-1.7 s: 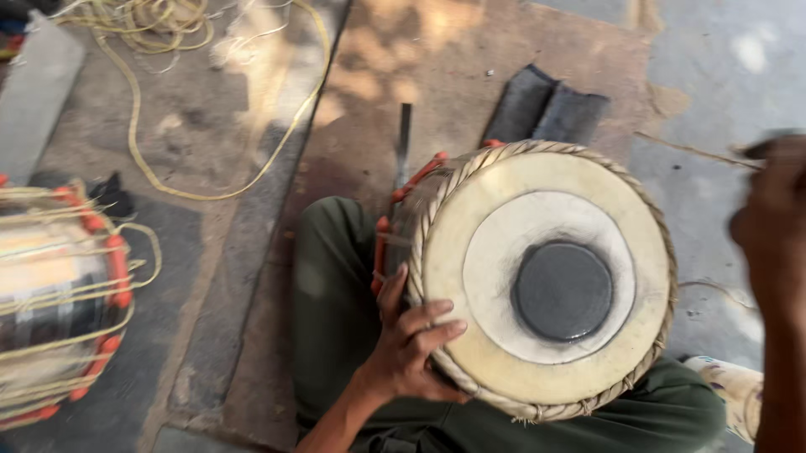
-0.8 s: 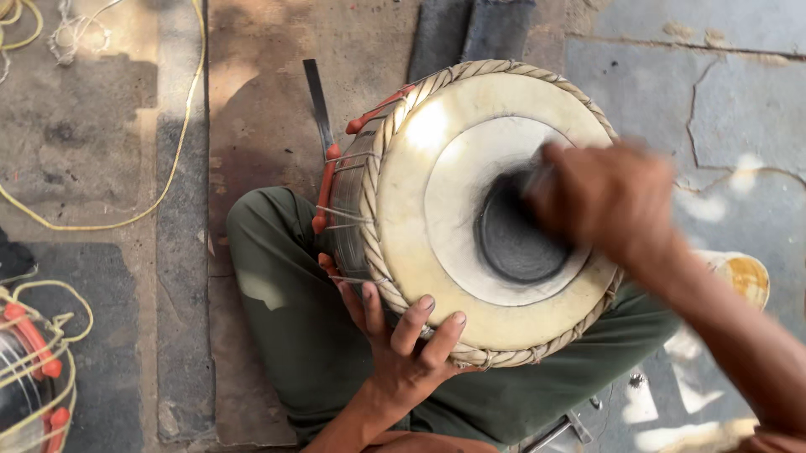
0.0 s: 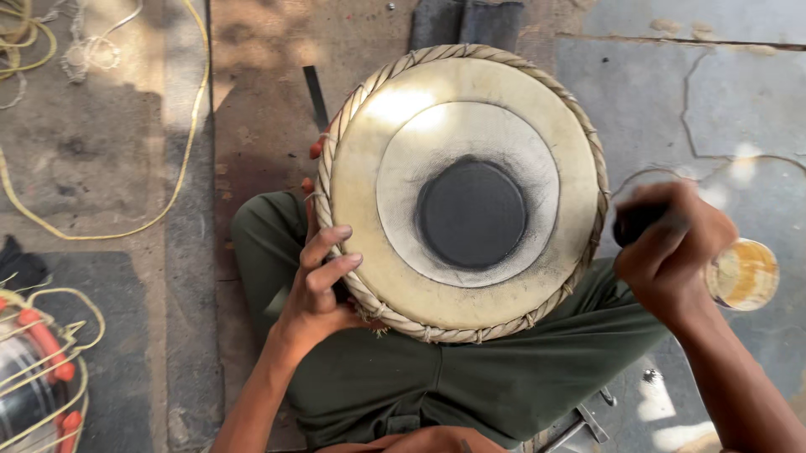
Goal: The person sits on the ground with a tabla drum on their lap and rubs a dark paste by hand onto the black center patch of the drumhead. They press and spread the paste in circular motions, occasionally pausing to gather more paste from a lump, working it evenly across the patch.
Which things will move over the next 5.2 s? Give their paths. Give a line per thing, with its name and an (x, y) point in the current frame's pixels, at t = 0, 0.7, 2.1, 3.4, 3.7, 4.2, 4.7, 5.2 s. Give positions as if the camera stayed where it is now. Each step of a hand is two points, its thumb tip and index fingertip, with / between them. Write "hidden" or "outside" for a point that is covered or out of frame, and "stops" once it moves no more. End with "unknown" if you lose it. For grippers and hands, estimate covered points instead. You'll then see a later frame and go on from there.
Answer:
tabla drum with black center patch: (461, 194) (472, 152) (464, 141) (462, 139) (464, 140) (468, 148) (471, 148) (464, 152)
smooth black polishing stone: (640, 221) (455, 371) hidden hidden hidden hidden hidden hidden
left hand: (405, 318)/(359, 264) (467, 289)/(383, 238) (485, 242)/(469, 254) (621, 261)/(587, 243) (619, 284)/(590, 264) (598, 131)/(571, 131) (608, 240)/(591, 238) (559, 211)/(544, 211)
right hand: (663, 200)/(631, 208) (488, 221)/(512, 184) (562, 85)/(560, 38) (575, 68)/(560, 34) (586, 73)/(569, 35) (591, 67)/(573, 32) (588, 86)/(566, 48) (586, 69)/(565, 51)

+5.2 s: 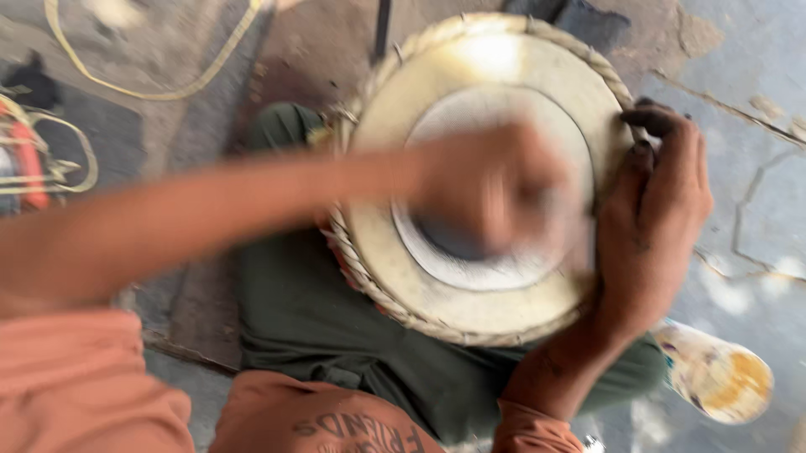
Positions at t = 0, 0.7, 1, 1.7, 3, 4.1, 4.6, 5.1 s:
left hand: (551, 289)/(537, 280) (548, 313)/(529, 297) (610, 298)/(581, 279) (624, 284)/(583, 265) (574, 321)/(533, 288) outside/(514, 398) (561, 318)/(508, 284) (555, 155)/(494, 162)
right hand: (652, 149)/(637, 120) (661, 156)/(645, 120) (632, 163)/(646, 123) (663, 158)/(678, 120) (680, 167)/(667, 123) (693, 169)/(675, 125) (691, 152)/(682, 123) (700, 154)/(680, 121)

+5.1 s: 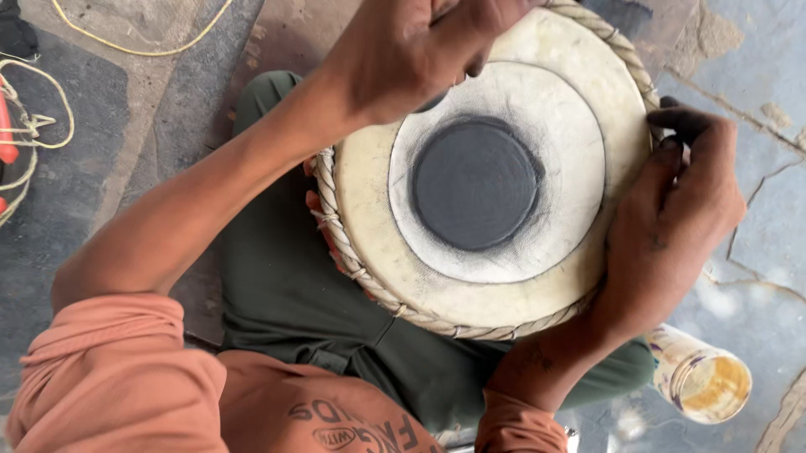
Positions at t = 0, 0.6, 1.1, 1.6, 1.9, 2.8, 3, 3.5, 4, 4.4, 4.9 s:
tabla drum with black center patch: (486, 169) (486, 166) (490, 167) (482, 167) (490, 180) (508, 161) (508, 162) (515, 158) (538, 174) (538, 178) (544, 180)
smooth black polishing stone: (431, 99) (432, 93) (433, 88) (236, 31) (301, 144) (474, 198) (526, 175) (575, 127) (624, 169) (620, 182) (611, 182)
left hand: (543, 147)/(487, 150) (676, 301)/(598, 258) (547, 149)/(479, 147) outside (234, 75)/(286, 125) (427, 157)/(401, 99) (414, 144)/(402, 68) (368, 150)/(385, 109) (478, 297)/(466, 274) (424, 298)/(376, 211) (404, 160)/(367, 63)
right hand: (679, 157)/(663, 123) (674, 154)/(687, 123) (678, 164)/(663, 136) (675, 157)/(660, 129) (659, 167)/(650, 139) (463, 206)/(479, 148) (495, 179)/(531, 125) (550, 148)/(589, 87) (621, 156)/(626, 144) (611, 173)/(619, 142) (598, 169)/(599, 138)

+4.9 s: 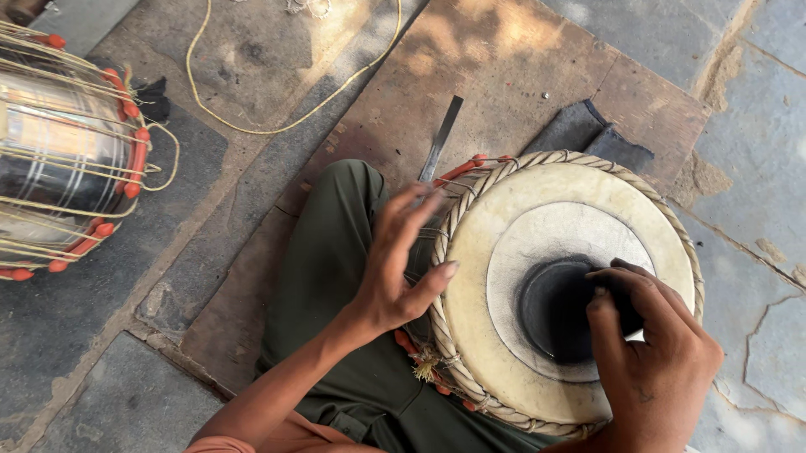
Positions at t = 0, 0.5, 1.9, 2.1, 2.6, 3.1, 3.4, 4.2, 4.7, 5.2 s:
tabla drum with black center patch: (559, 294) (546, 297) (544, 286) (547, 290) (538, 292) (539, 293) (537, 294) (551, 297) (553, 288) (544, 285)
smooth black polishing stone: (617, 306) (619, 301) (745, 340) (705, 344) (673, 331) (662, 328) (647, 327) (566, 318) (585, 317) (718, 330)
left hand: (448, 262)/(430, 188) (434, 326)/(417, 254) (465, 389)/(430, 280) (459, 381)/(431, 271) (416, 367)/(381, 230) (447, 381)/(424, 247) (462, 416)/(476, 314) (507, 434)/(487, 327) (492, 419)/(471, 325) (481, 417)/(452, 324)
right hand: (606, 293)/(607, 268) (595, 281)/(624, 243) (771, 289)/(741, 283) (794, 292)/(743, 284) (759, 284)/(729, 273) (723, 267)/(773, 246) (664, 266)/(727, 252) (560, 306)/(579, 283) (650, 269)/(654, 247) outside/(777, 335)

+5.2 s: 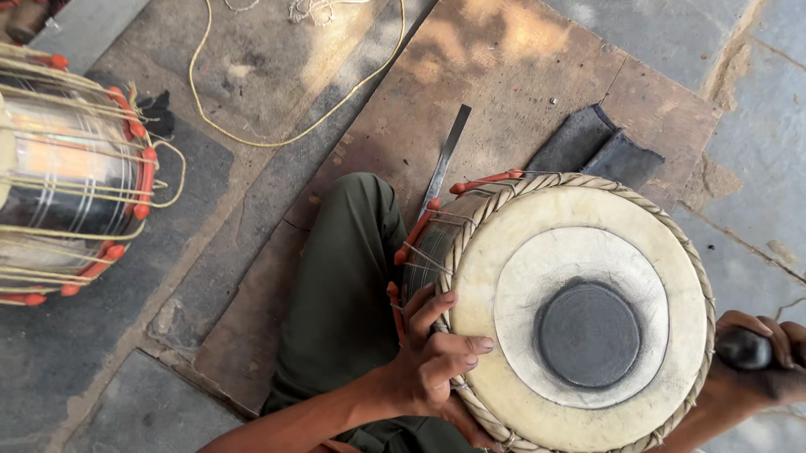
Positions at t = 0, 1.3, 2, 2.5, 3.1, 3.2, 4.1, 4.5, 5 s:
tabla drum with black center patch: (564, 312) (562, 308) (562, 308) (559, 313) (581, 301) (577, 299) (561, 302) stops
smooth black polishing stone: (743, 349) (619, 444) (601, 442) (670, 363) (607, 324) (568, 334) (647, 351) (650, 332) (647, 304)
left hand: outside/(470, 359) outside/(595, 417) outside/(594, 414) (474, 431)/(492, 344) (524, 423)/(520, 338) (513, 426)/(508, 340) (458, 387)/(475, 309) (479, 406)/(480, 328) (500, 411)/(505, 342)
right hand: outside outside outside (788, 330)/(711, 294) (702, 264)/(684, 272) (595, 302)/(602, 316) (741, 327)/(669, 282) (718, 272)/(664, 249) (705, 243)/(649, 241)

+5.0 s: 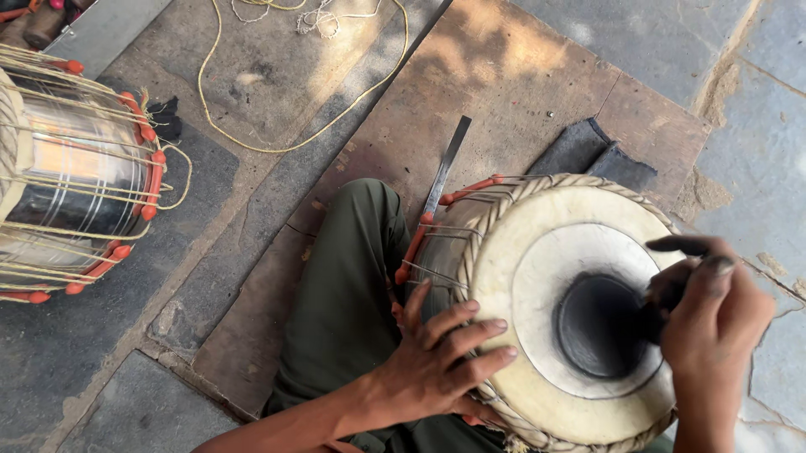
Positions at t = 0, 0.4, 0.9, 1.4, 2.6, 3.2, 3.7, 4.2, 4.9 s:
tabla drum with black center patch: (562, 312) (565, 312) (570, 308) (530, 310) (548, 292) (542, 292) (549, 292) (550, 292) (560, 295)
smooth black polishing stone: (657, 317) (717, 292) (533, 419) (728, 387) (687, 334) (693, 320) (698, 315) (710, 309) (663, 296)
left hand: (505, 426)/(511, 355) (524, 440)/(524, 368) (500, 396)/(491, 338) (459, 422)/(442, 347) (584, 425)/(678, 335) (611, 369)/(658, 277) (626, 371)/(671, 276) unknown
right hand: (718, 255)/(658, 253) (788, 254)/(717, 260) (577, 329)/(583, 329) outside outside/(749, 307) outside/(758, 286) outside/(788, 277) outside (689, 252)/(662, 248)

